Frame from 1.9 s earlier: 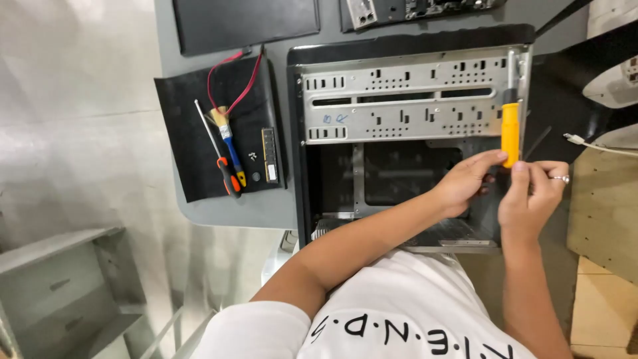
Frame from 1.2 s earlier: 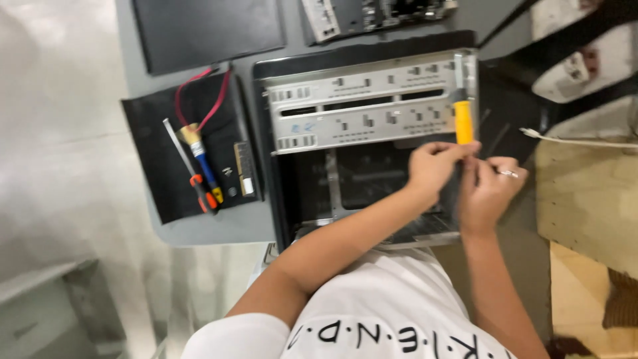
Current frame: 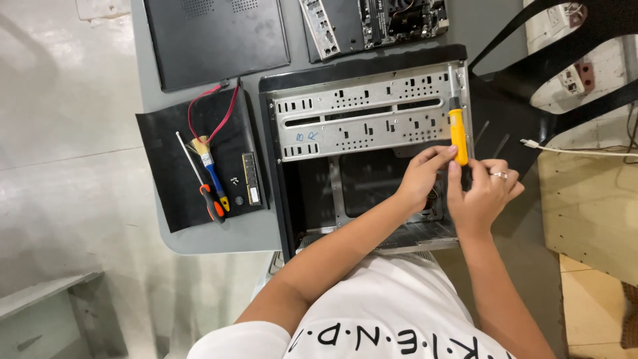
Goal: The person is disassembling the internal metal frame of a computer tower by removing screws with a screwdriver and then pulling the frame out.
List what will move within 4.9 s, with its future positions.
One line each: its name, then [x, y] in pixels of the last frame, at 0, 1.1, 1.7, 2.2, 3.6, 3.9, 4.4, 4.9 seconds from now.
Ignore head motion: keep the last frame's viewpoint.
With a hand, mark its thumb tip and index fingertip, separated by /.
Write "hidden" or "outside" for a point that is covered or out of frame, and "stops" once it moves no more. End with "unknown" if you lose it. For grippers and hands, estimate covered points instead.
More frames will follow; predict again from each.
left hand: [455, 149]/[458, 155] [478, 146]/[468, 153] [476, 147]/[455, 149] [481, 149]/[459, 150] [470, 140]/[461, 144] [470, 137]/[454, 144] [472, 138]/[462, 144] [470, 137]/[462, 142]
right hand: [455, 161]/[466, 164] [466, 160]/[470, 171] [454, 164]/[466, 171] [466, 164]/[471, 164] [462, 159]/[468, 149] [456, 165]/[468, 148] [459, 159]/[469, 151] [456, 157]/[479, 146]

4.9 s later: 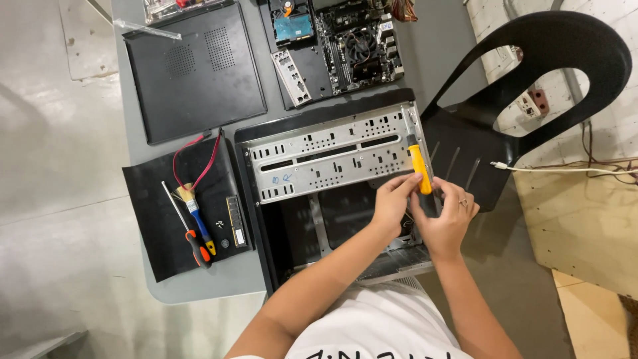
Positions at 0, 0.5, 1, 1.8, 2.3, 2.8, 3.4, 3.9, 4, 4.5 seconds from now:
left hand: [426, 172]/[422, 176] [417, 176]/[413, 176] [428, 178]/[426, 180] [431, 172]/[427, 178] [431, 172]/[427, 177] [431, 172]/[427, 177] [434, 171]/[427, 176] [432, 168]/[427, 174] [435, 169]/[425, 174] [414, 167]/[417, 181]
right hand: [417, 190]/[433, 179] [428, 188]/[446, 182] stops

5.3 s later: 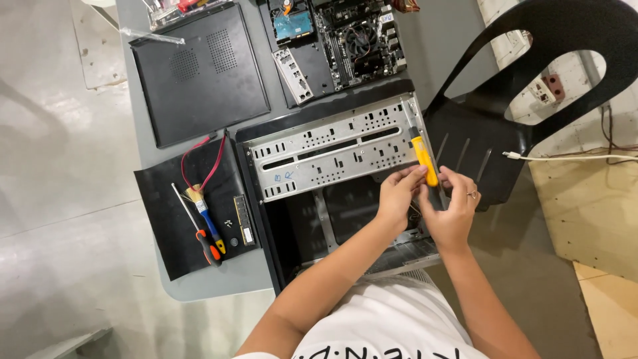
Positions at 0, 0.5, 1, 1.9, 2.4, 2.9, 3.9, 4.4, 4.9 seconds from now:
yellow-handled screwdriver: [419, 144] [417, 146] [423, 154] [411, 164] [343, 168] [296, 208] [253, 194] [258, 201] [256, 201]
small silver screw: [402, 100] [402, 100] [379, 115] [333, 146] [209, 275] [201, 251] [194, 226] stops
left hand: [430, 163]/[422, 168] [419, 164]/[425, 165] [402, 110]/[406, 107] [334, 148]/[331, 141] [215, 276]/[219, 270] [185, 224]/[181, 223] [219, 140]/[232, 133] [220, 152]/[231, 145] [217, 154]/[229, 146]
right hand: [426, 185]/[441, 171] [425, 181]/[435, 168] [441, 184]/[448, 181] [425, 197]/[422, 171] [356, 198]/[353, 175] [306, 227]/[305, 211] [256, 215]/[262, 198] [266, 221]/[271, 207] [264, 223]/[269, 207]

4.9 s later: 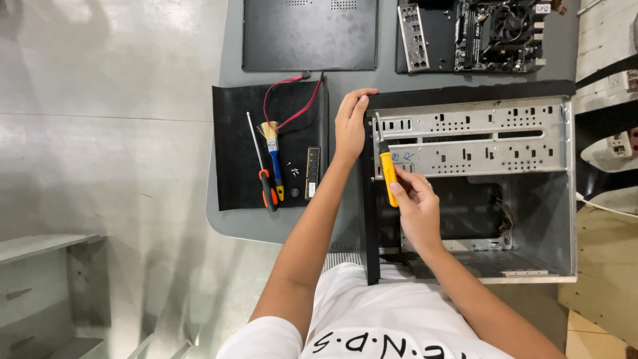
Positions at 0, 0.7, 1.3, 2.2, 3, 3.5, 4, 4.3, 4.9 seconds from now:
left hand: [363, 94]/[376, 90] [364, 94]/[375, 90] [364, 95]/[376, 90] [380, 129]/[376, 93] [380, 129]/[377, 92] [379, 131]/[375, 94] [377, 129]/[376, 93] [376, 128]/[378, 92] [384, 127]/[377, 93]
right hand: [392, 184]/[395, 169] [392, 184]/[395, 170] [391, 184]/[394, 169] [380, 187]/[394, 176] [389, 199]/[384, 200] [380, 196]/[386, 196] [380, 198]/[383, 198] [378, 198]/[390, 193] [376, 198]/[379, 208]

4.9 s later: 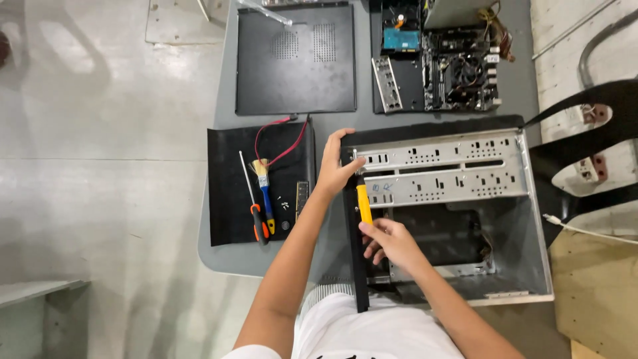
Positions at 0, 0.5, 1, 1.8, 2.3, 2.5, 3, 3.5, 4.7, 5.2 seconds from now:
right hand: [359, 224]/[363, 234] [362, 225]/[363, 225] [364, 226]/[365, 220] [365, 224]/[362, 223] [359, 227]/[363, 219] [362, 224]/[364, 218] [371, 217]/[367, 216] [372, 214]/[369, 213] [372, 216]/[372, 216] [368, 219]/[366, 213]

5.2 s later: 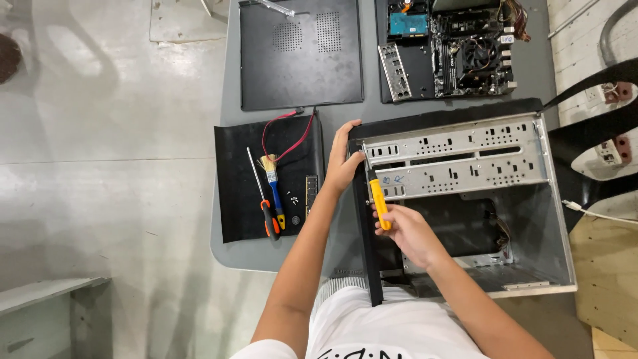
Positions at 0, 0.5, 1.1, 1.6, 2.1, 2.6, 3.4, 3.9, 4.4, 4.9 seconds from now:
yellow-handled screwdriver: [376, 186] [373, 186] [372, 187] [373, 187] [374, 186] [374, 187] [393, 190] [414, 198] [435, 196] [476, 191]
left hand: [362, 154]/[360, 121] [374, 150]/[360, 119] [378, 158]/[360, 119] [376, 157]/[360, 120] [372, 156]/[361, 120] [369, 157]/[361, 121] [370, 139]/[360, 137] [368, 138]/[362, 147] [365, 146]/[362, 147] [395, 139]/[381, 146]
right hand: [379, 213]/[376, 207] [381, 215]/[377, 222] [378, 218]/[377, 222] [370, 222]/[380, 216] [373, 215]/[379, 211] [382, 216]/[377, 217] [392, 225]/[394, 217] [413, 234]/[412, 225] [435, 232]/[431, 222] [469, 229]/[464, 221]

